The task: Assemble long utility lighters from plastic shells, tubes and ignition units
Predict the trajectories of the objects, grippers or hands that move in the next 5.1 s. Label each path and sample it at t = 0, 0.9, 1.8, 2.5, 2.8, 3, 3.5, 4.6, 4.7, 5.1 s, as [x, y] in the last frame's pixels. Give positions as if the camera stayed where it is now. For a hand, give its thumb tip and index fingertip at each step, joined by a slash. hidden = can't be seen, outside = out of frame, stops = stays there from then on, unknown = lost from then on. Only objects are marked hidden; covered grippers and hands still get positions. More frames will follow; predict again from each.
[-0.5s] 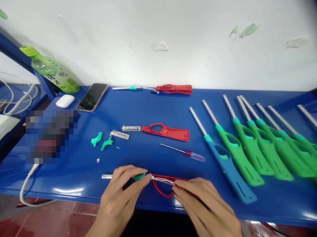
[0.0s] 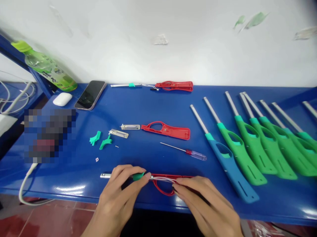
metal tube with green collar and wired igniter: [138, 176] [138, 177] [139, 177] [139, 176] [140, 176] [141, 176] [143, 174] [142, 173] [142, 173] [145, 174]
left hand: [135, 181]/[151, 177] [131, 181]/[151, 175] [131, 181]/[150, 177] [134, 183]/[148, 178] [151, 182]/[164, 180] [159, 179]/[169, 172] [154, 178]/[166, 176] [160, 177]/[165, 176] [159, 178]/[165, 177] [146, 181]/[158, 169]
right hand: [191, 194]/[177, 189] [187, 193]/[176, 188] [195, 197]/[182, 193] [198, 194]/[187, 189] [194, 192]/[187, 189] [194, 193]/[187, 191] [193, 191]/[187, 190] [190, 190]/[187, 189] [191, 189]/[187, 189] [195, 192]/[188, 188]

